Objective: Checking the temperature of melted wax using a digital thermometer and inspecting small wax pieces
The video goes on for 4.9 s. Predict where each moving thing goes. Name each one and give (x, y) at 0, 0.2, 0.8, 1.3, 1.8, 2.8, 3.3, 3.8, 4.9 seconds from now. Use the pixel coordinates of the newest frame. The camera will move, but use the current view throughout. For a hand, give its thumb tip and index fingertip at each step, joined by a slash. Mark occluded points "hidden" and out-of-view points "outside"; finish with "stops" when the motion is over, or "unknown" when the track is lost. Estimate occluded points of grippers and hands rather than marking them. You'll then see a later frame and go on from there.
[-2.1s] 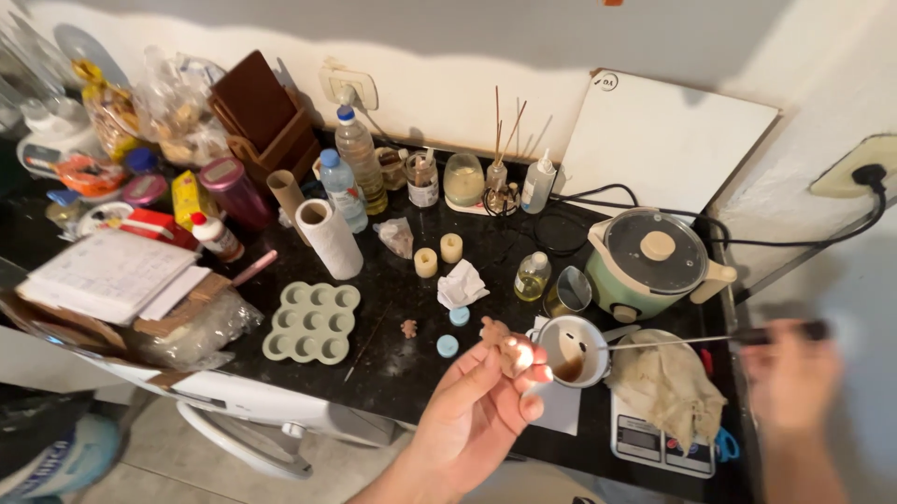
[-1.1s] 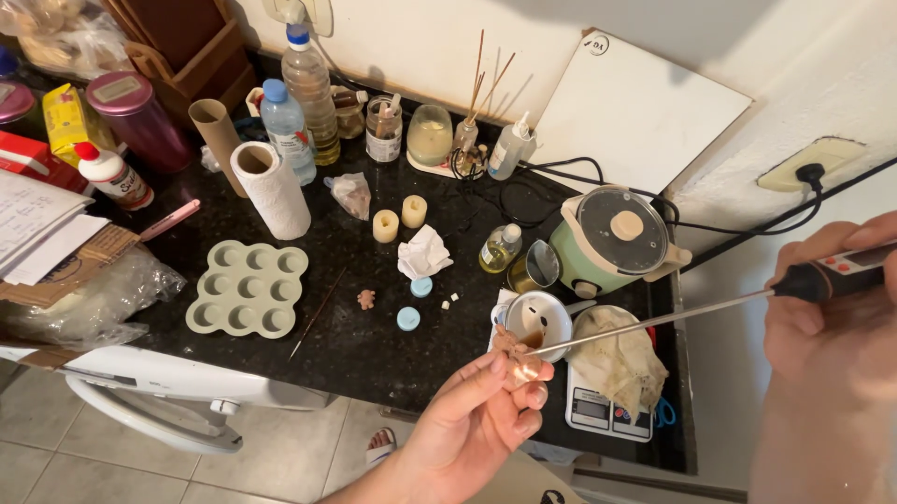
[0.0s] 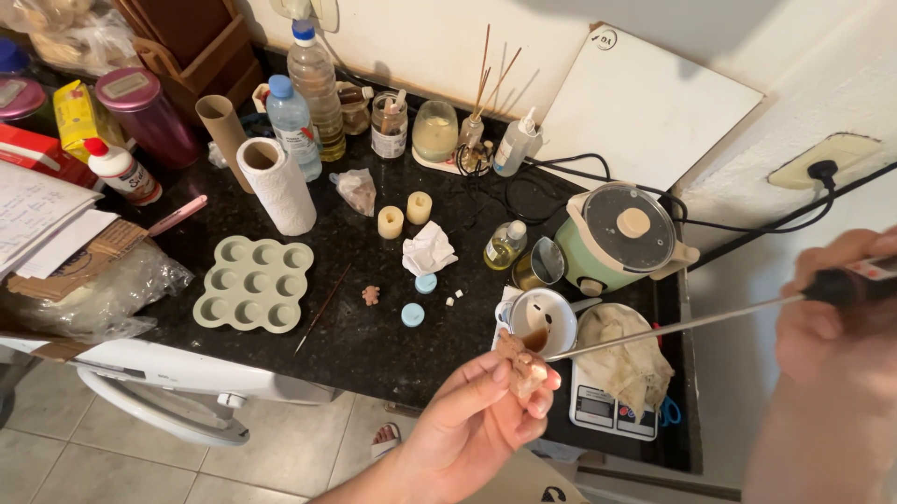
digital probe thermometer with black handle: (827, 290) (875, 304) (732, 321) (616, 331) (617, 336) (615, 334) (612, 337) (612, 336) (866, 377)
small brown wax bear: (520, 364) (514, 362) (532, 380) (535, 359) (554, 384) (580, 478) (542, 382) (546, 377) (587, 385)
left hand: (510, 369)/(531, 367) (510, 375)/(523, 372) (543, 398)/(540, 366) (538, 372)/(549, 371) (559, 401)/(560, 366) (558, 482)/(582, 449) (555, 415)/(551, 365) (554, 387)/(526, 364) (539, 414)/(508, 438)
right hand: (896, 259)/(892, 250) outside (758, 319)/(754, 311) (608, 332)/(612, 329) (617, 334)/(620, 331) (613, 336)/(618, 332) (608, 336)/(611, 333) (607, 334)/(611, 333) outside

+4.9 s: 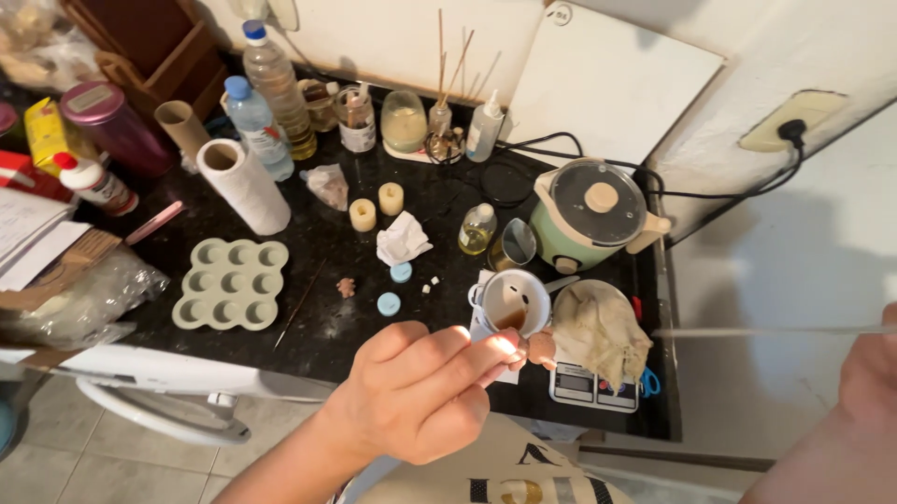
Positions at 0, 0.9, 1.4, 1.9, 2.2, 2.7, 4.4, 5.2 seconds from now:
digital probe thermometer with black handle: (841, 330) (835, 304) (860, 319) (609, 273) (595, 275) (813, 300) (725, 286) (685, 334)
small brown wax bear: (530, 347) (528, 353) (529, 356) (507, 344) (509, 341) (513, 338) (467, 336) (456, 348)
left hand: (483, 378)/(456, 403) (467, 396)/(462, 417) (462, 400)/(459, 421) (462, 375)/(447, 399) (453, 381)/(448, 400) (454, 374)/(445, 401) (475, 357)/(417, 350) (460, 363)/(404, 350)
right hand: outside (870, 290)/(882, 270) (869, 329)/(896, 318) (605, 271)/(613, 269) (590, 274)/(595, 275) (851, 274)/(853, 278) (727, 284)/(731, 276) (698, 327)/(706, 339)

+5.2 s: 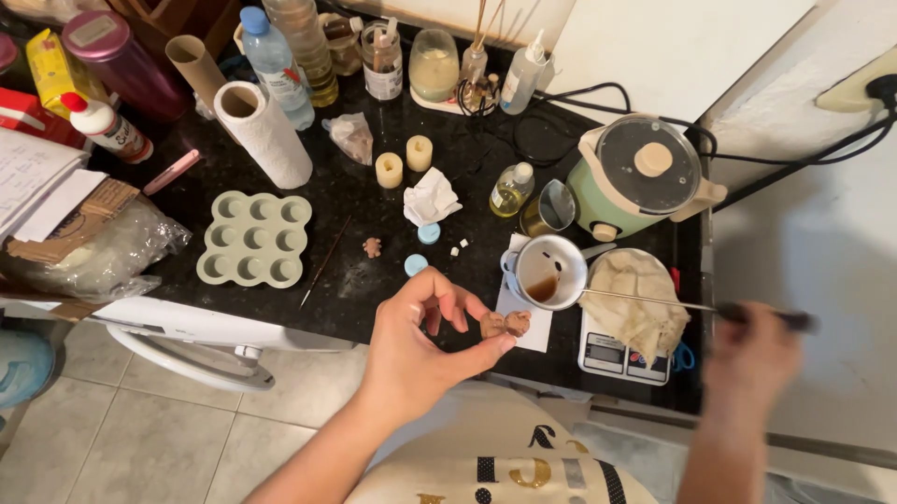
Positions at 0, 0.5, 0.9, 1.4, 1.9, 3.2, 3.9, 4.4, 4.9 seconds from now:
digital probe thermometer with black handle: (732, 311) (733, 383) (673, 384) (674, 393) (813, 412) (821, 473) (767, 445) (832, 352) (636, 314)
small brown wax bear: (505, 325) (476, 355) (440, 358) (437, 358) (437, 358) (510, 325) (516, 317) (507, 302) (421, 275)
left hand: (508, 340)/(449, 324) (483, 371)/(422, 353) (450, 377)/(383, 358) (445, 374)/(381, 355) (445, 377)/(382, 354) (528, 332)/(472, 332) (533, 323)/(482, 324) (505, 321)/(452, 304) (401, 281)/(387, 282)
right hand: (748, 304)/(755, 317) (790, 387)/(791, 367) (725, 389)/(710, 375) (724, 398)/(715, 380) (804, 382)/(798, 387) (859, 473)/(889, 480) (752, 399)/(811, 392) (835, 350)/(861, 369) (632, 323)/(646, 312)

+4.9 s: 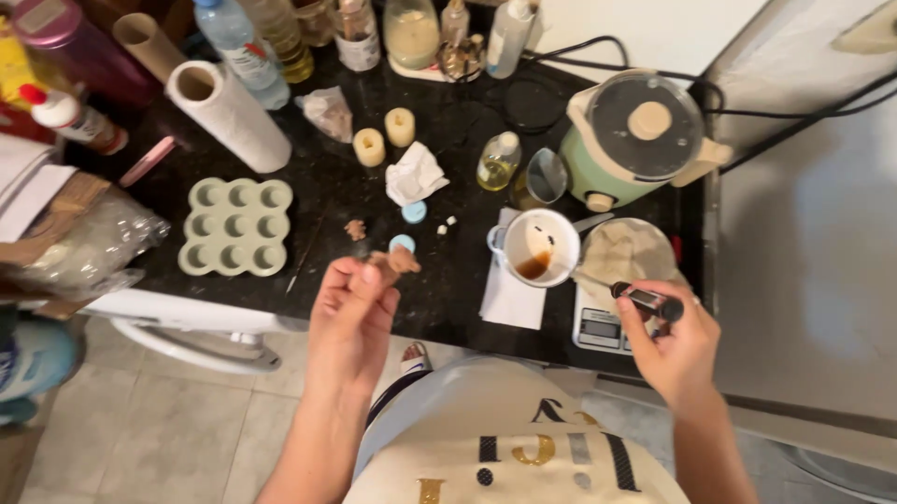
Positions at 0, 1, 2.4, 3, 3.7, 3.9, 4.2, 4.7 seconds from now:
digital probe thermometer with black handle: (626, 293) (614, 290) (620, 290) (625, 284) (712, 316) (775, 354) (778, 346) (784, 315)
small brown wax bear: (394, 262) (350, 259) (370, 255) (369, 264) (351, 262) (356, 264) (353, 265) (376, 271)
stained beige cloth: (626, 262) (626, 262) (626, 262) (626, 262) (626, 262) (626, 262) (626, 262) (649, 294)
left hand: (372, 270)/(359, 271) (355, 268)/(335, 270) (370, 275)/(359, 256) (380, 287)/(356, 263) (363, 271)/(331, 245) (364, 274)/(334, 248) (367, 277)/(334, 253) (639, 243)/(650, 226)
right hand: (622, 302)/(637, 290) (616, 291)/(627, 286) (622, 289)/(634, 285) (628, 285)/(644, 278) (730, 321)/(742, 321) (800, 362)/(802, 362) (801, 351)/(807, 351) (792, 315)/(803, 310)

